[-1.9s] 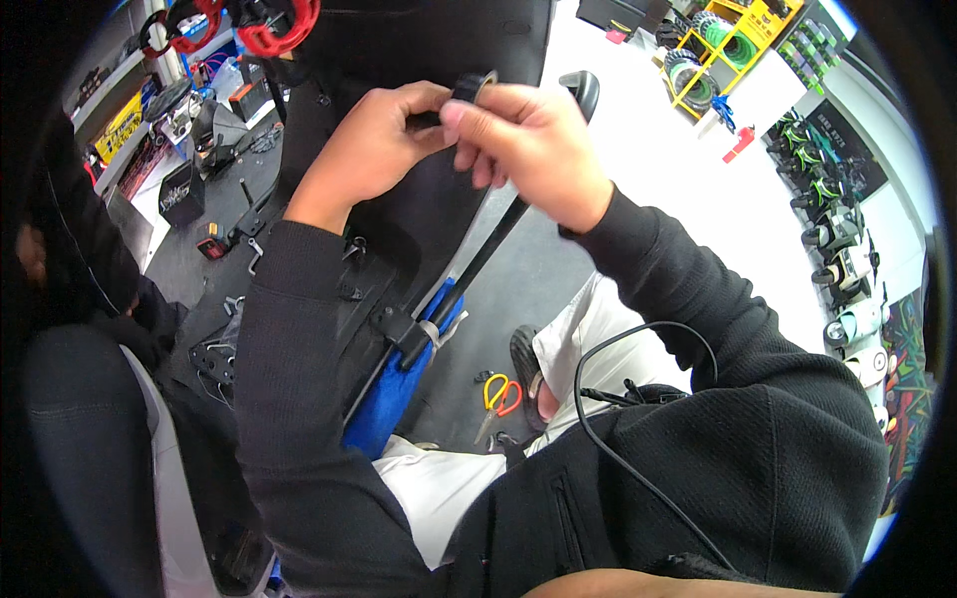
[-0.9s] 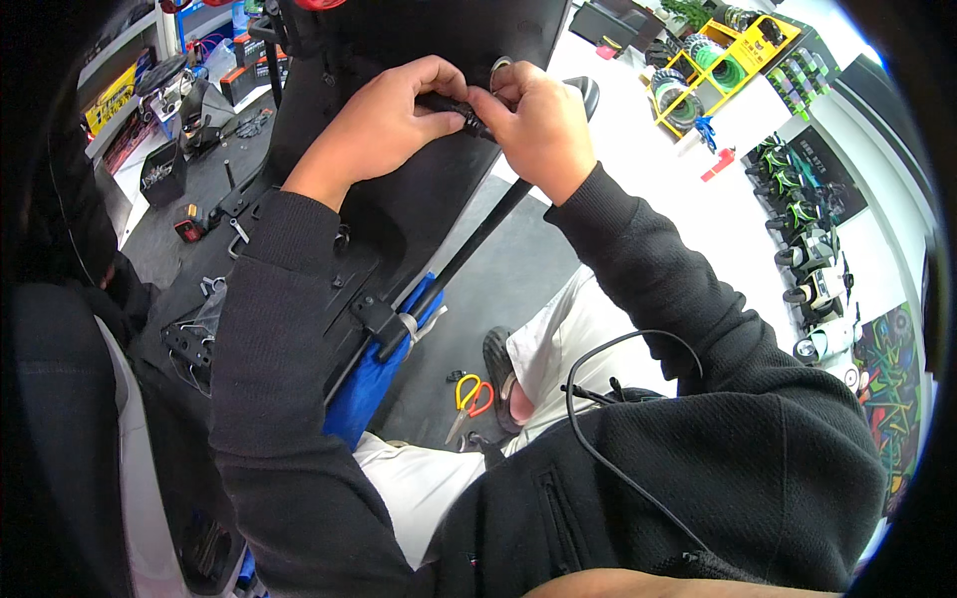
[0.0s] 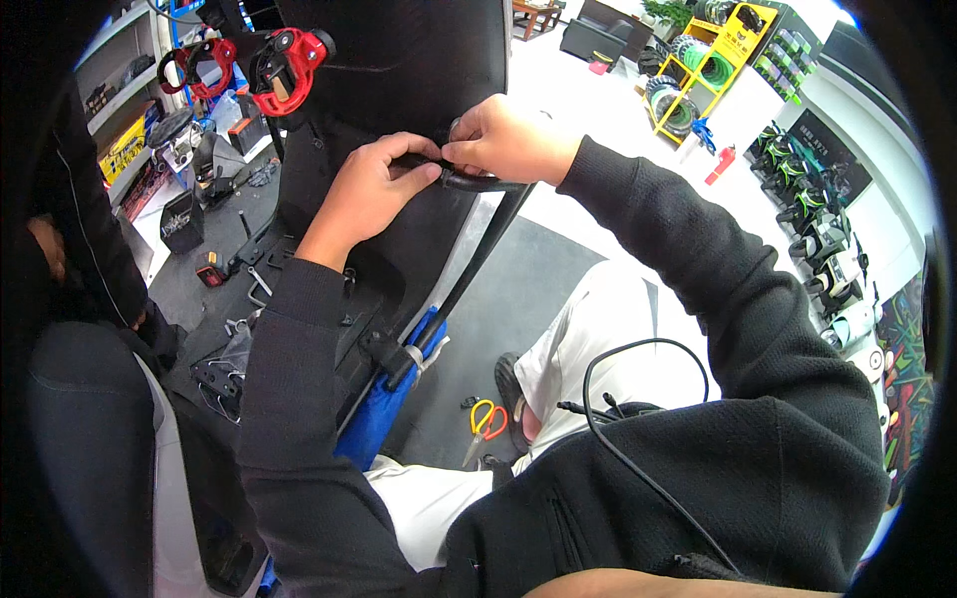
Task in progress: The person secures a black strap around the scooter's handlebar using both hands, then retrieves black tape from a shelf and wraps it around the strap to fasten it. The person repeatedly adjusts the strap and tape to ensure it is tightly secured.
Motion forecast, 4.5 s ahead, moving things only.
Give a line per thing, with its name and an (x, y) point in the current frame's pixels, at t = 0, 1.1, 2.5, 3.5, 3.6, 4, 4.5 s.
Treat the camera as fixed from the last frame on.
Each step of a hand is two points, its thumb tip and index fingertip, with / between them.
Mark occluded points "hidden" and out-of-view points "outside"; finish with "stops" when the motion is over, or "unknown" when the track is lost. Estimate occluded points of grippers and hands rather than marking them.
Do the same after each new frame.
black tape roll: (456, 127) (454, 154) (625, 181) hidden hidden hidden hidden
left hand: (435, 170)/(432, 158) (432, 169)/(429, 202) (428, 155)/(420, 176) (386, 153)/(405, 173) (374, 152)/(402, 191) (387, 282)/(360, 272) (286, 367)/(280, 365)
right hand: (445, 154)/(460, 155) (459, 171)/(468, 164) (637, 169)/(626, 187) (586, 344)/(591, 351) (604, 295)/(607, 301) (491, 388)/(483, 378) (420, 439)/(428, 424)

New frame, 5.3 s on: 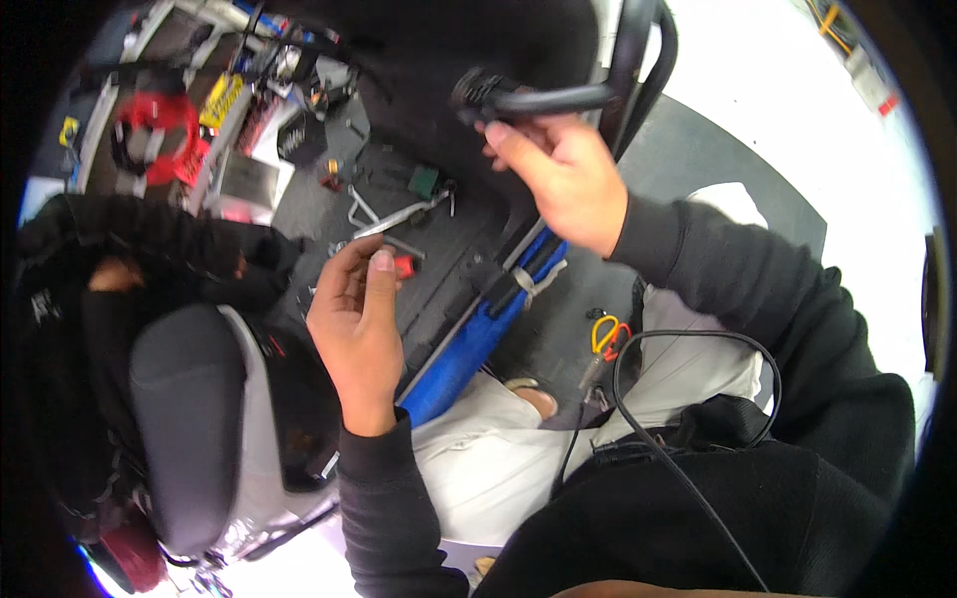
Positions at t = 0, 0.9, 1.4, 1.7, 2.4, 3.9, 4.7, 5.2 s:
black clamp half: (481, 118) (481, 168) (481, 197) (387, 165) (414, 105) hidden hidden hidden
left hand: (384, 254)/(379, 238) (432, 132)/(456, 71) (480, 202)/(440, 176) (406, 171)/(360, 148) (434, 134)/(400, 83) (404, 108)/(363, 76) (414, 115)/(372, 68) unknown
right hand: (488, 139)/(473, 110) (492, 154)/(482, 131) (480, 220)/(482, 169) (484, 178)/(479, 127) (467, 121)/(455, 68) (886, 248)/(875, 224) (736, 279)/(739, 262) (627, 300)/(623, 284)

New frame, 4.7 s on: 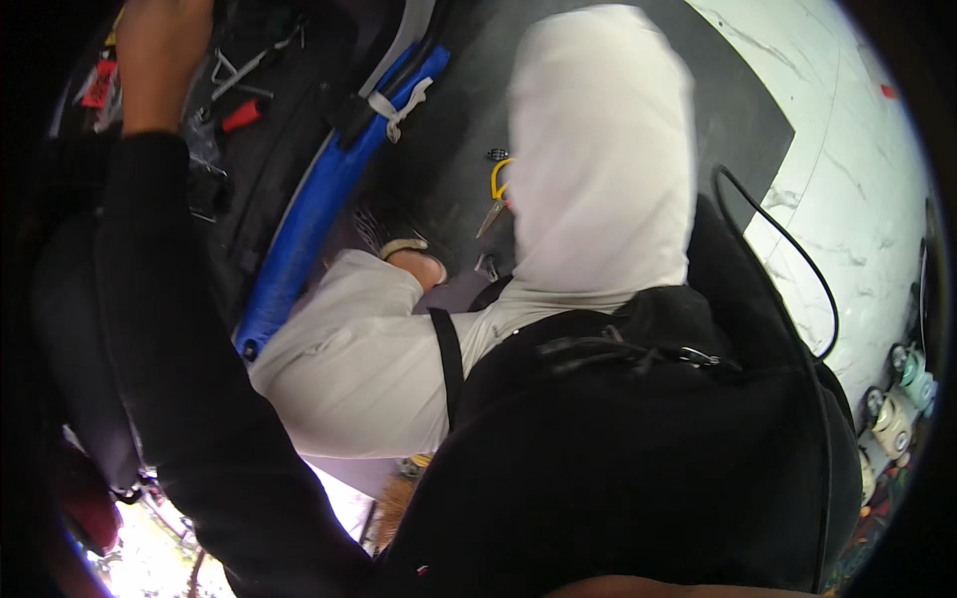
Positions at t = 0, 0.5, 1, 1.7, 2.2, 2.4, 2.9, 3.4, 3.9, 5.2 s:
black clamp half: (498, 154) (498, 154) (502, 159) outside outside hidden hidden hidden hidden hidden
right hand: (680, 148)/(684, 131) (527, 135)/(526, 119) (510, 166)/(507, 156) outside/(321, 10) outside outside unknown

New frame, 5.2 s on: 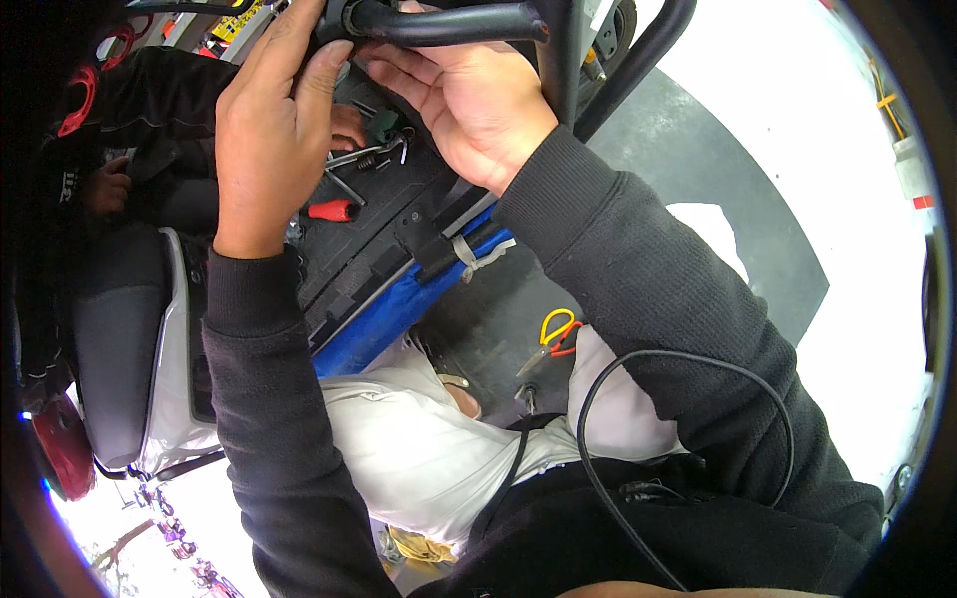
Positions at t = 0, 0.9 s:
left hand: (319, 57)/outside (351, 46)/outside

